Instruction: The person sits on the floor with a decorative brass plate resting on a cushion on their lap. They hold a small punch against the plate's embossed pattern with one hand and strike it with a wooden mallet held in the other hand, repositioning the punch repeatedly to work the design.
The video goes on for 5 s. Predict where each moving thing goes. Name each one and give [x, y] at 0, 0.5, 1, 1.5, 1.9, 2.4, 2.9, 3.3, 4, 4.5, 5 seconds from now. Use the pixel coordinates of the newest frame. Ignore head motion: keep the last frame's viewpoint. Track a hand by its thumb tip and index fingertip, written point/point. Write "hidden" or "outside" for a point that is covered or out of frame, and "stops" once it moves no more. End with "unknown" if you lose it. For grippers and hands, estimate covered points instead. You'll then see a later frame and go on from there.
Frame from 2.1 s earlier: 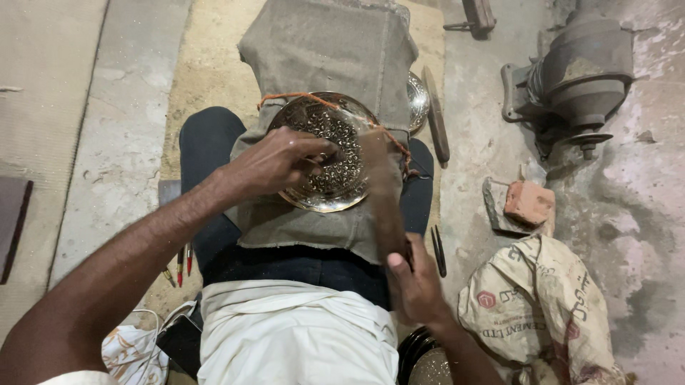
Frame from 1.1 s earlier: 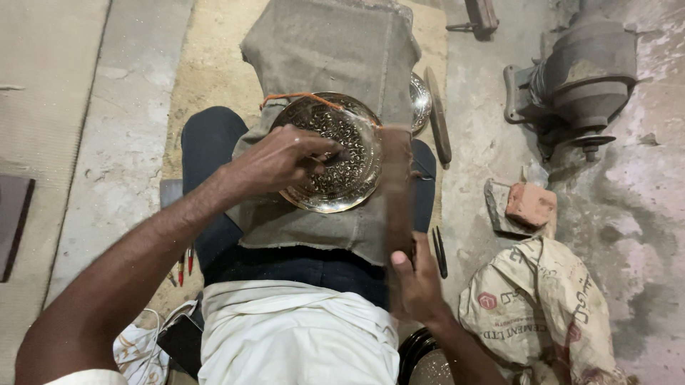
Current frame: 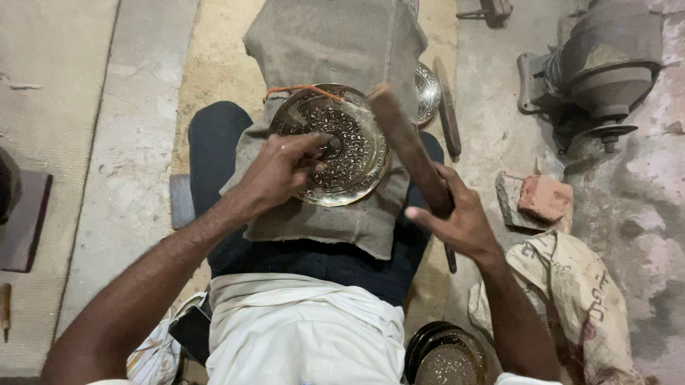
wooden stick mallet: [417, 163] [395, 165] [415, 160] [404, 156] [410, 156] [405, 148] [399, 123] [399, 132] [413, 135] [396, 160] [391, 159]
small metal punch: [332, 144] [324, 150] [335, 146] [335, 147] [336, 146] [322, 144] [323, 148] [318, 148] [324, 148] [317, 154] [316, 154]
right hand: [411, 212]/[428, 168] [429, 202]/[424, 161] [425, 196]/[422, 164] [421, 203]/[421, 172] [414, 198]/[417, 162] [434, 190]/[431, 169] [435, 158]/[429, 131] [436, 170]/[419, 145] [427, 182]/[417, 146] [445, 190]/[432, 171] [437, 186]/[423, 167]

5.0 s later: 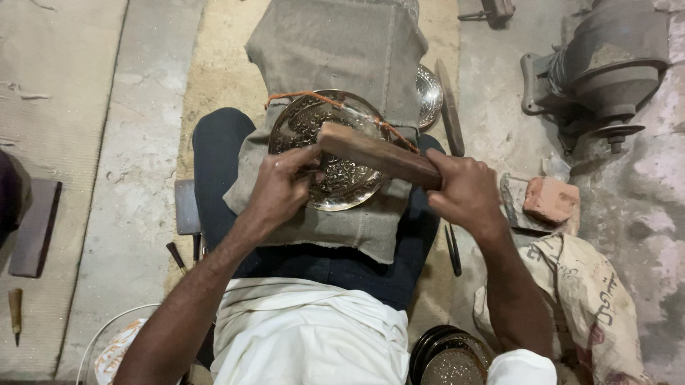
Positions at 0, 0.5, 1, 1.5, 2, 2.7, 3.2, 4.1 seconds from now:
wooden stick mallet: [394, 161] [385, 149] [417, 97] [425, 190] [423, 202] [432, 153] [391, 168] [378, 167]
small metal punch: [319, 158] [281, 128] [325, 145] [356, 168] [356, 170] [346, 156] [338, 159] [323, 160]
left hand: [312, 170]/[325, 146] [290, 148]/[292, 132] [326, 173]/[331, 143] [341, 187]/[363, 163] [340, 184]/[365, 165] [340, 179]/[349, 148] [336, 181]/[342, 161] [323, 171]/[336, 156]
right hand: [440, 188]/[425, 169] [401, 186]/[402, 166] [392, 158]/[413, 132] [410, 232]/[433, 205] [416, 239]/[424, 208] [420, 200]/[434, 162] [419, 209]/[416, 173] [413, 201]/[406, 163]

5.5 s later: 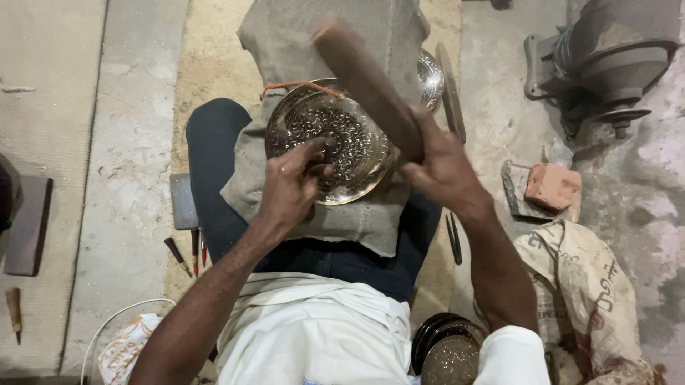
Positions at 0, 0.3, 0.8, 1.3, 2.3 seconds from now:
wooden stick mallet: [377, 98] [365, 141] [371, 136] [369, 122] [357, 141]
small metal punch: [326, 144] [320, 153] [322, 150] [323, 145] [299, 161]
left hand: [317, 165]/[330, 144] [325, 166]/[326, 162] [324, 166]/[323, 161] [318, 167]/[331, 143] [310, 171]/[314, 156]
right hand: [406, 159]/[397, 105] [408, 170]/[388, 126] [413, 164]/[393, 123] [410, 164]/[394, 109] [401, 162]/[377, 124]

